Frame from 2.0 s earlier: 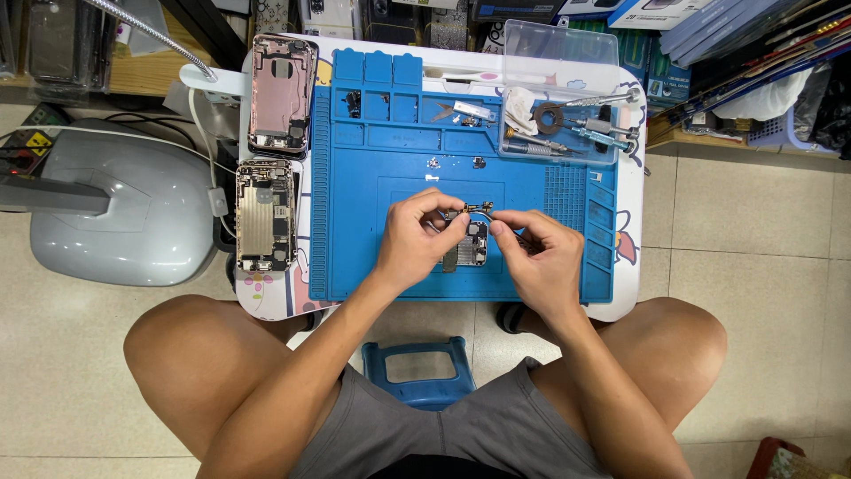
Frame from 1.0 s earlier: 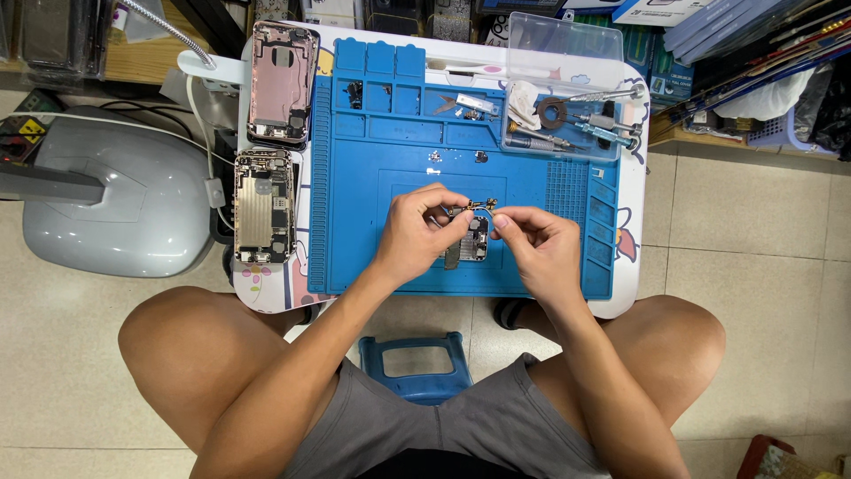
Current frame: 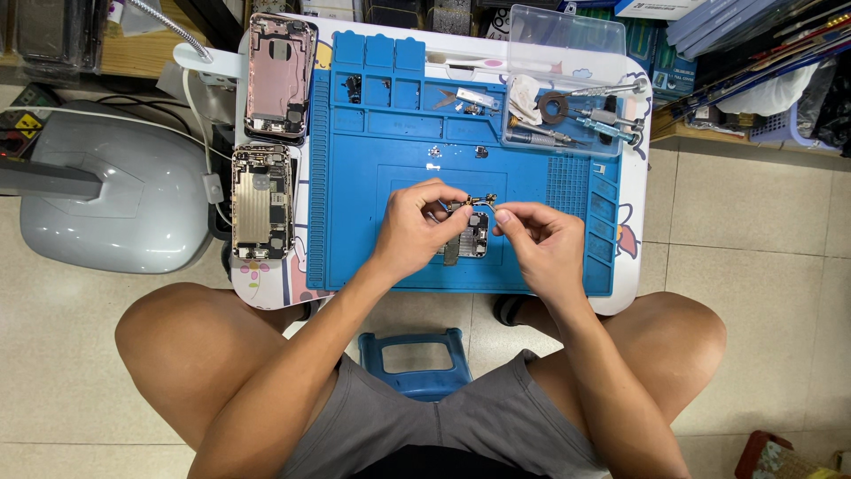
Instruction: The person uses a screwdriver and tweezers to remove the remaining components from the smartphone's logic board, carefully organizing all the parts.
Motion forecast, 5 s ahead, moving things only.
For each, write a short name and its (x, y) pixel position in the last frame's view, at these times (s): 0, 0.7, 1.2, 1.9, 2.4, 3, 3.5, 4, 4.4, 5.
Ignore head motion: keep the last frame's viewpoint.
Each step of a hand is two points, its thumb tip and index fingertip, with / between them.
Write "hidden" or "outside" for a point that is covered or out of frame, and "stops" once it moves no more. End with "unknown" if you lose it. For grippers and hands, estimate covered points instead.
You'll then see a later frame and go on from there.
smartphone logic board: (453, 229) (450, 225) (453, 227) (453, 233) (454, 233) (452, 234) (446, 236) (444, 259) stops
curved metal tweezers: (520, 224) (515, 219) (517, 219) (514, 218) (516, 220) (515, 221) (515, 210) (483, 181) (484, 185) (482, 188)
tiny metal connector piece: hidden hidden hidden hidden hidden hidden (481, 190) (446, 179) stops
left hand: (469, 211)/(469, 201) (462, 203)/(459, 190) (463, 201)/(462, 191) (466, 202)/(466, 197) (466, 203)/(465, 198) (466, 202)/(465, 197) (465, 210)/(458, 200) (467, 247)/(466, 234) (463, 243)/(462, 232) (462, 242)/(460, 230)
right hand: (499, 211)/(491, 209) (498, 208)/(499, 202) (498, 207)/(499, 202) (495, 209)/(495, 203) (496, 209)/(496, 207) (496, 208)/(491, 203) (496, 197)/(490, 196) (480, 174)/(472, 176) (478, 176)/(472, 179) (468, 181)/(466, 181)

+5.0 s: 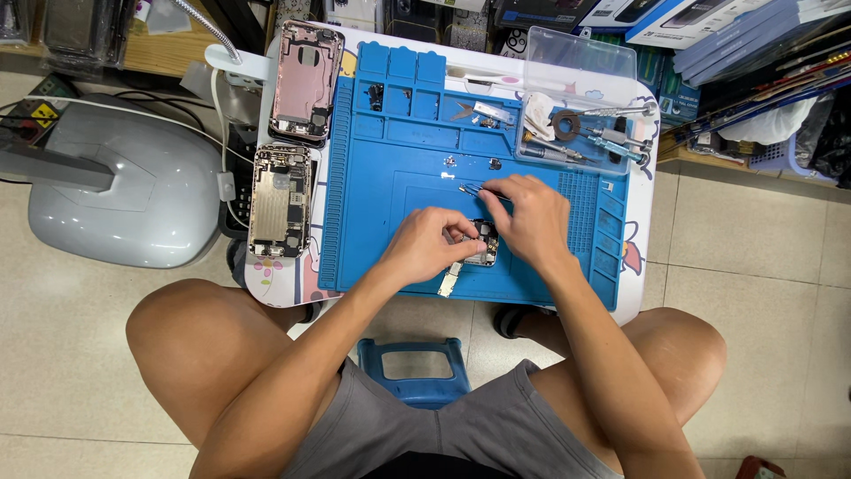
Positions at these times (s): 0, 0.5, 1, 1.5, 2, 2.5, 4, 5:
smartphone logic board: (457, 263) (457, 264) (456, 261) (455, 243) (473, 228) (470, 219) (474, 222) (475, 224)
curved metal tweezers: (497, 198) (498, 199) (498, 196) (537, 183) (542, 208) (524, 226) stops
left hand: (477, 249)/(475, 238) (475, 249)/(474, 237) (476, 243)/(475, 231) (475, 222)/(470, 210) (483, 225)/(483, 205) (480, 209)/(480, 194) (487, 213)/(487, 196) (487, 212)/(487, 195)
right hand: (484, 191)/(482, 191) (484, 193)/(483, 197) (487, 189)/(485, 191) (525, 171)/(510, 179) (515, 197)/(512, 215) (505, 212)/(496, 212) (496, 218)/(494, 203) (502, 215)/(498, 201)

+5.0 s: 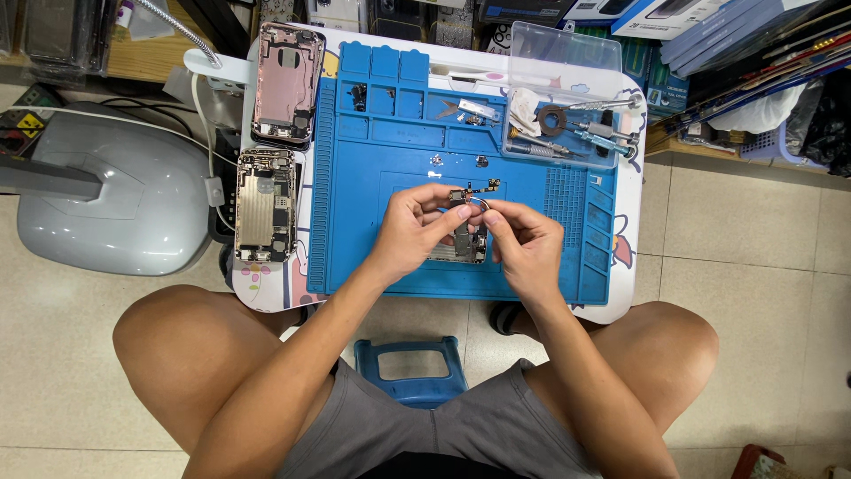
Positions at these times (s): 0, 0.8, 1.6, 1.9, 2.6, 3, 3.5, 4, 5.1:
smartphone logic board: (460, 224) (446, 201) (451, 207) (448, 204) (481, 259) (502, 239) (494, 241) (502, 234) (498, 220)
curved metal tweezers: (507, 225) (511, 218) (505, 223) (505, 224) (521, 224) (541, 213) (530, 218) (535, 213) (520, 195)
left hand: (471, 211)/(471, 193) (452, 186)/(452, 171) (459, 193)/(458, 179) (455, 191)/(454, 174) (486, 249)/(501, 246) (480, 230)/(493, 223) (484, 234)/(487, 226) (478, 225)/(483, 219) (473, 262)/(474, 234)
right hand: (486, 214)/(482, 199) (494, 208)/(489, 198) (498, 209)/(486, 201) (499, 207)/(483, 201) (491, 229)/(476, 223) (508, 205)/(503, 213) (500, 210)/(493, 202) (506, 208)/(503, 197) (503, 197)/(500, 187)

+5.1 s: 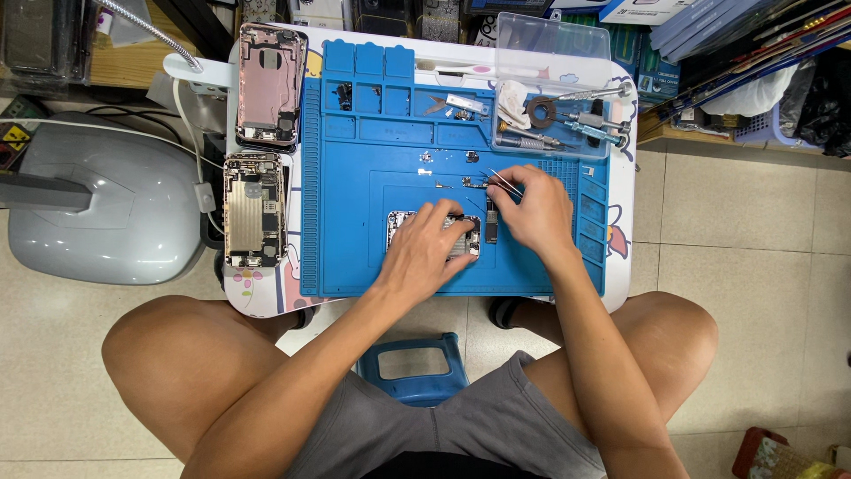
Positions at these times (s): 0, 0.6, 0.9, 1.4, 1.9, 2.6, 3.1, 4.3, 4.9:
curved metal tweezers: (513, 189) (512, 188) (511, 186) (512, 186) (515, 187) (512, 186) (511, 187) (553, 207) (570, 204)
left hand: (468, 258)/(467, 230) (471, 261)/(471, 230) (490, 274)/(496, 242) (488, 273)/(494, 239) (481, 253)/(495, 240) (480, 253)/(492, 244) (479, 253)/(489, 249) (405, 263)/(404, 213) (404, 264)/(407, 213)
right hand: (495, 191)/(492, 182) (492, 189)/(493, 185) (492, 186)/(496, 185) (490, 187)/(495, 183) (494, 186)/(493, 180) (495, 188)/(493, 181) (494, 191)/(493, 183) (547, 207)/(550, 193) (564, 207)/(566, 193)

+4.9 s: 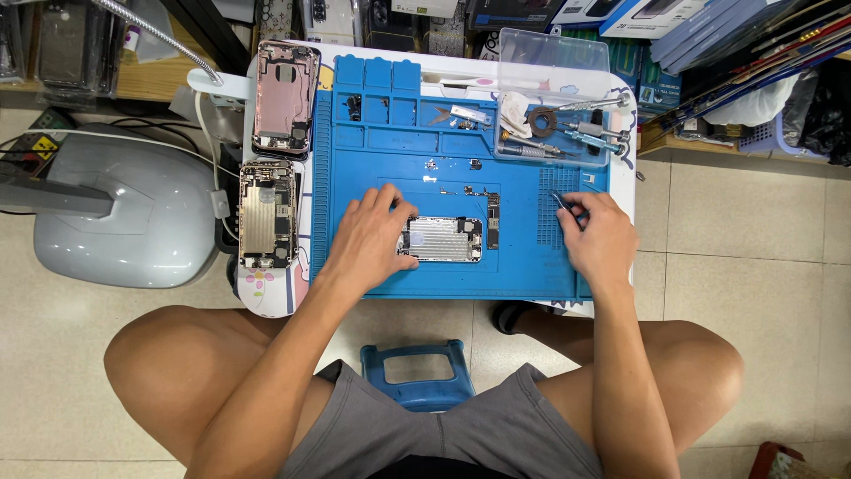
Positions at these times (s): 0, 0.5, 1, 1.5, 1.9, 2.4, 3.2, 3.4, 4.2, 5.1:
light blue precision screwdriver: (594, 141) (594, 141) (598, 143) (597, 146) (595, 148) (474, 201) (459, 211) (459, 211) (437, 203) (437, 203)
left hand: (408, 267)/(412, 219) (432, 273)/(439, 236) (437, 264)/(443, 229) (440, 260)/(438, 222) (440, 262)/(437, 223) (439, 262)/(438, 224) (441, 262)/(438, 224) stops
right hand: (564, 213)/(566, 200) (570, 192)/(572, 183) (612, 154)/(616, 140) (605, 152)/(606, 146) (611, 138)/(608, 140) (492, 190)/(487, 192) (463, 205)/(465, 203) (464, 205)/(466, 203) (444, 196)/(433, 189) (435, 197)/(437, 192)

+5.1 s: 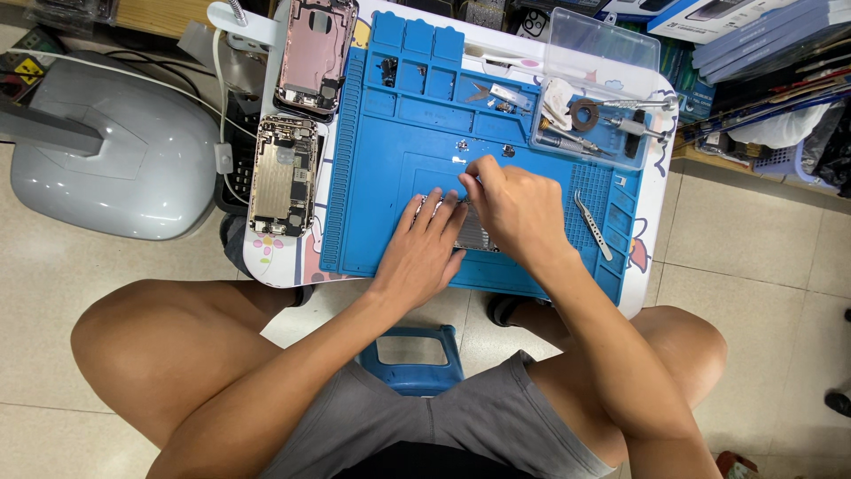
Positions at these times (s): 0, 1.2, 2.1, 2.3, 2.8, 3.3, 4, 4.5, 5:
light blue precision screwdriver: (471, 186) (479, 191) (476, 194) (477, 195) (480, 196) (487, 198) (496, 198) (555, 203) (588, 216)
right hand: (471, 179)/(473, 174) (481, 186)/(475, 174) (477, 187)/(474, 179) (477, 187)/(474, 179) (478, 191)/(474, 179) (479, 205)/(477, 188) (486, 206)/(486, 192) (541, 202)/(545, 198) (581, 213)/(584, 210)

